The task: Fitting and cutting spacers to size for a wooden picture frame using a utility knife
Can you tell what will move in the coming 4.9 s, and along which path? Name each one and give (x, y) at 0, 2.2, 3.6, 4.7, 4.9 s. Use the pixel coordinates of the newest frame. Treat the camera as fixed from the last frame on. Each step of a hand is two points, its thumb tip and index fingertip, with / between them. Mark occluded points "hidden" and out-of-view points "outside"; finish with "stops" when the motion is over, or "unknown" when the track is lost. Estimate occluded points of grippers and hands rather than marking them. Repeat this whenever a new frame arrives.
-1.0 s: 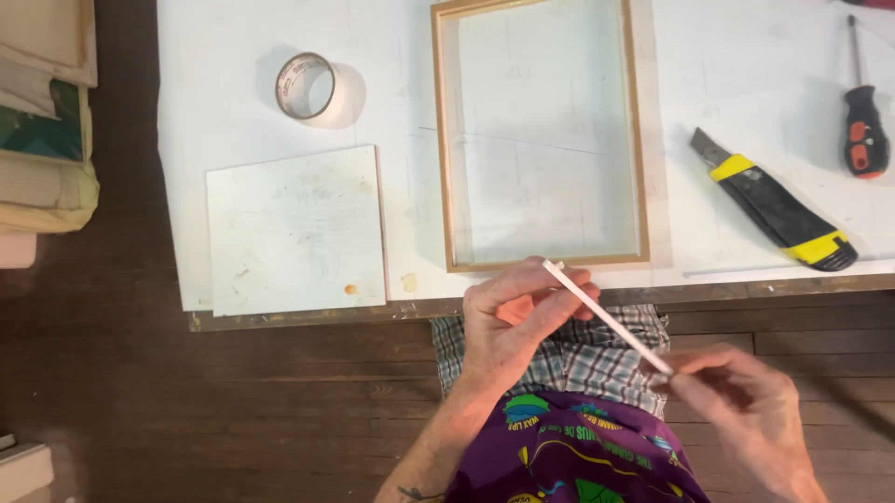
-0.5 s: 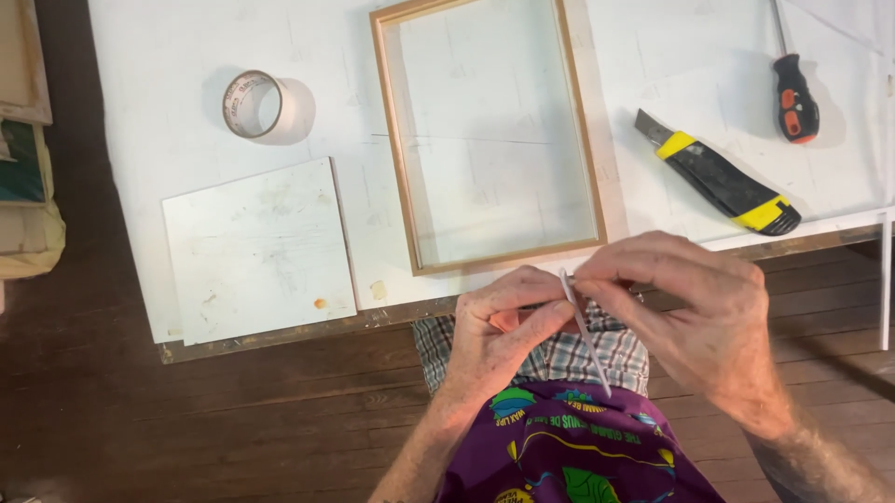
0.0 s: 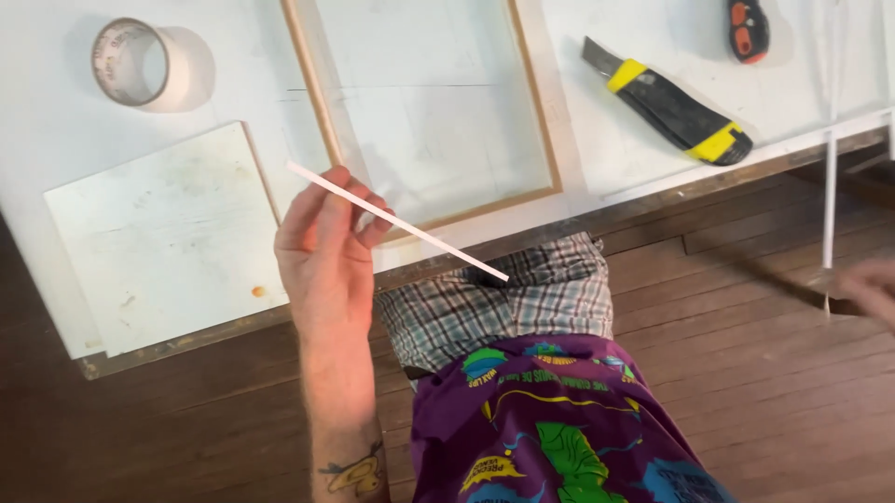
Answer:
short white spacer strip: (399, 222) (449, 224) (443, 206) (548, 222) (563, 218)
yellow and black utility knife: (671, 108) (671, 108) (671, 108) (737, 116) (697, 224)
left hand: (354, 203)/(348, 176) (344, 224)/(331, 198) (495, 187)/(494, 183) (589, 219)/(599, 214) (550, 224)/(551, 180)
right hand: (831, 284)/(817, 280) (610, 237)/(538, 208) (539, 186)/(530, 164) (754, 129)/(745, 63) (662, 231)/(669, 208)

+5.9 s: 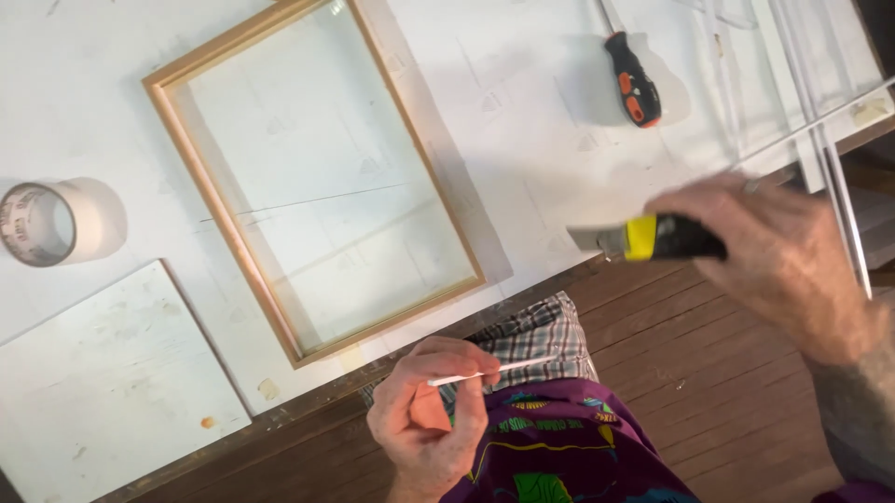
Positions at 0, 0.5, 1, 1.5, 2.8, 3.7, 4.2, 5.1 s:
short white spacer strip: (491, 370) (508, 371) (489, 333) (492, 302) (467, 294) (472, 289) (465, 293) (463, 298)
yellow and black utility knife: (671, 238) (533, 101) (673, 280) (639, 260) (594, 335) (585, 313) stops
long white spacer strip: (755, 154) (613, 23) (496, 95) stops
left hand: (476, 375)/(478, 371) (493, 381)/(489, 378) (475, 347)/(470, 344) (426, 366)/(386, 378) (561, 268)/(558, 263) stops
right hand: (674, 218)/(668, 199) (534, 67)/(538, 66) (615, 316)/(625, 280) (612, 278)/(617, 232) (591, 355)/(586, 296) (595, 350)/(583, 293) (598, 358)/(582, 300) (592, 346)/(585, 288)

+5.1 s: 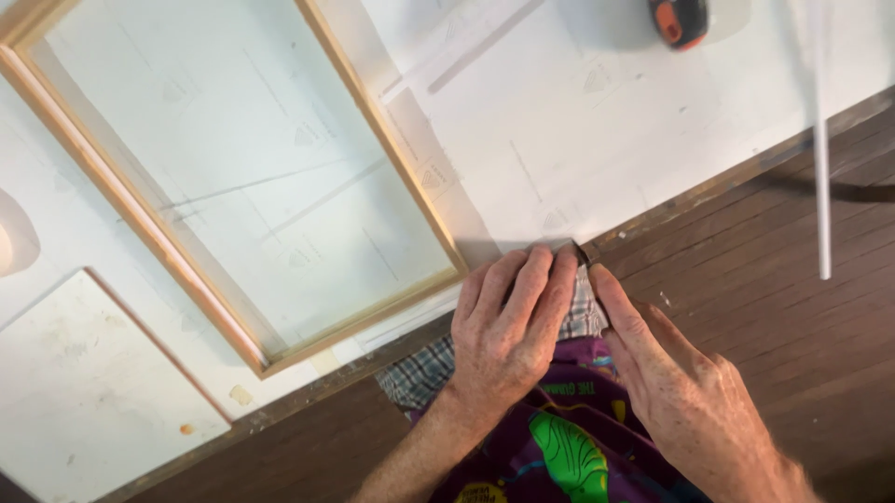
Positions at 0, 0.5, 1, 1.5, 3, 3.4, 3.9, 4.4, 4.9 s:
short white spacer strip: (447, 305) (446, 313) (406, 384) (413, 298) (344, 320) (344, 320) (346, 324) (369, 318) (344, 323)
yellow and black utility knife: (604, 305) (639, 194) (651, 159) stops
left hand: (563, 264)/(565, 254) (539, 271)/(549, 263) (528, 337)/(521, 348) (398, 299)/(400, 307) (389, 300)/(403, 295) (399, 301)/(404, 304) (414, 317)/(404, 300) (321, 350)/(305, 341) (366, 346)/(348, 332)
right hand: (607, 342)/(600, 279) (625, 228)/(631, 149) (550, 348)/(490, 299) (587, 238)/(549, 205) (480, 238)/(447, 256) (469, 231)/(446, 255) (472, 283)/(442, 261) (538, 273)/(503, 264) (456, 292)/(439, 264)

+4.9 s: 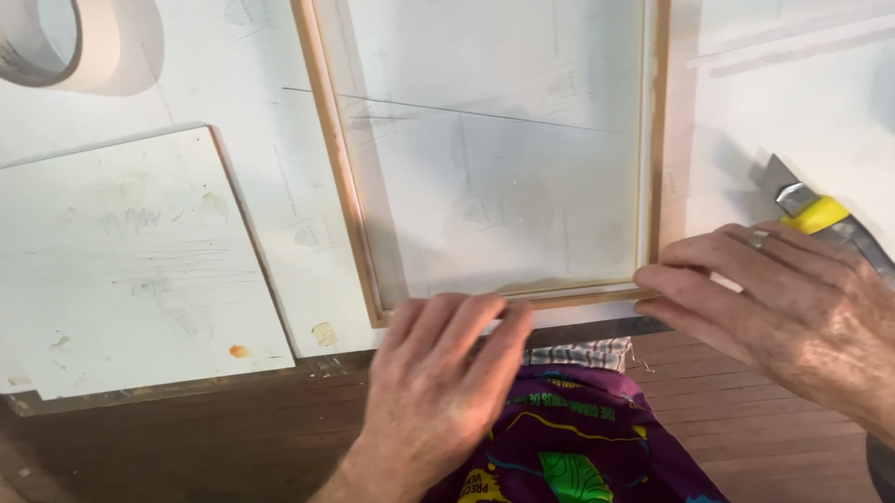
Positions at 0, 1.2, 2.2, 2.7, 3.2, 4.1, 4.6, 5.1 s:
roll of white tape: (53, 35) (53, 35) (53, 35) (53, 35) (145, 312) outside (320, 471) (351, 449)
wooden picture frame with glass: (489, 101) (506, 94) (501, 80) (518, 83) stops
left hand: (520, 326)/(521, 308) (476, 318)/(402, 266) (459, 317)/(379, 297) (248, 242)/(177, 181) (174, 429)/(172, 409) outside outside outside/(305, 494)
right hand: (641, 303)/(648, 270) (659, 302)/(692, 256) (595, 389)/(590, 377) (696, 311)/(685, 290) (361, 432)/(351, 358) outside outside/(312, 451) (367, 427)/(340, 375)

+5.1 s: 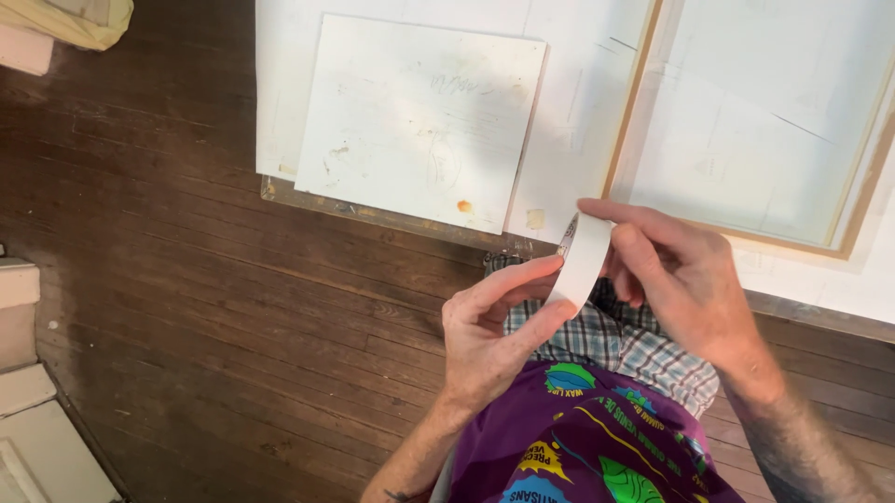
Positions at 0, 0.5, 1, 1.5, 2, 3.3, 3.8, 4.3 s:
roll of white tape: (579, 261) (593, 282) (561, 312) (526, 315) (528, 314) (472, 282) (461, 285) (464, 285)
left hand: (571, 311)/(558, 260) (583, 293)/(592, 263) (607, 345)/(548, 283) (553, 346)/(515, 305) (554, 348)/(515, 309) (473, 295)/(474, 323) (479, 281)/(467, 242) (477, 278)/(469, 237)
right hand: (621, 232)/(585, 212) (632, 320)/(640, 263) (581, 347)/(589, 296) (545, 351)/(552, 306) (549, 348)/(561, 315) (484, 240)/(491, 238) (482, 219)/(488, 221) (483, 214)/(491, 223)

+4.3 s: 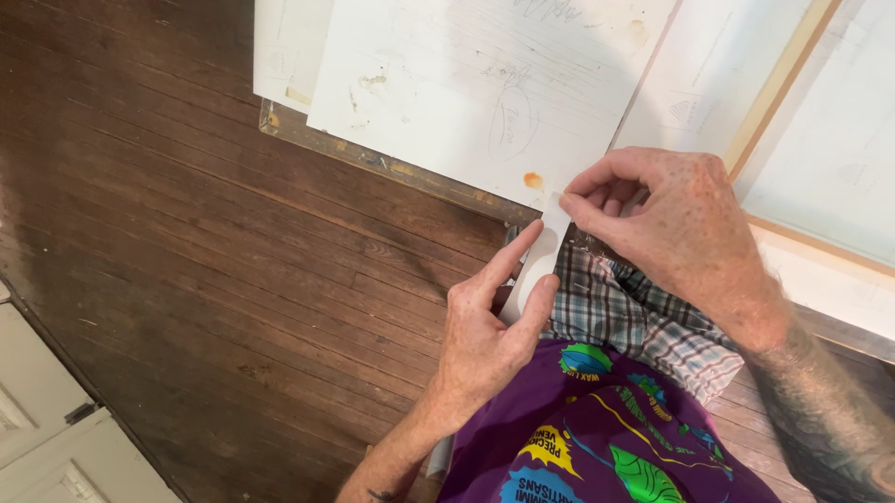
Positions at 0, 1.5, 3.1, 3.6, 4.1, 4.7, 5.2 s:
yellow and black utility knife: hidden hidden hidden hidden (605, 273) (599, 262) (637, 267)
roll of white tape: (529, 284) (529, 290) (525, 280) (523, 279) (517, 276) (518, 274) (519, 265)
stained white backing board: (489, 70) (489, 70) (511, 63) (508, 70) (502, 94) stops
left hand: (550, 281)/(542, 224) (547, 288)/(543, 237) (551, 272)/(531, 227) (543, 274)/(529, 223) (566, 250)/(513, 213) (559, 237)/(518, 210) (561, 236)/(522, 208)

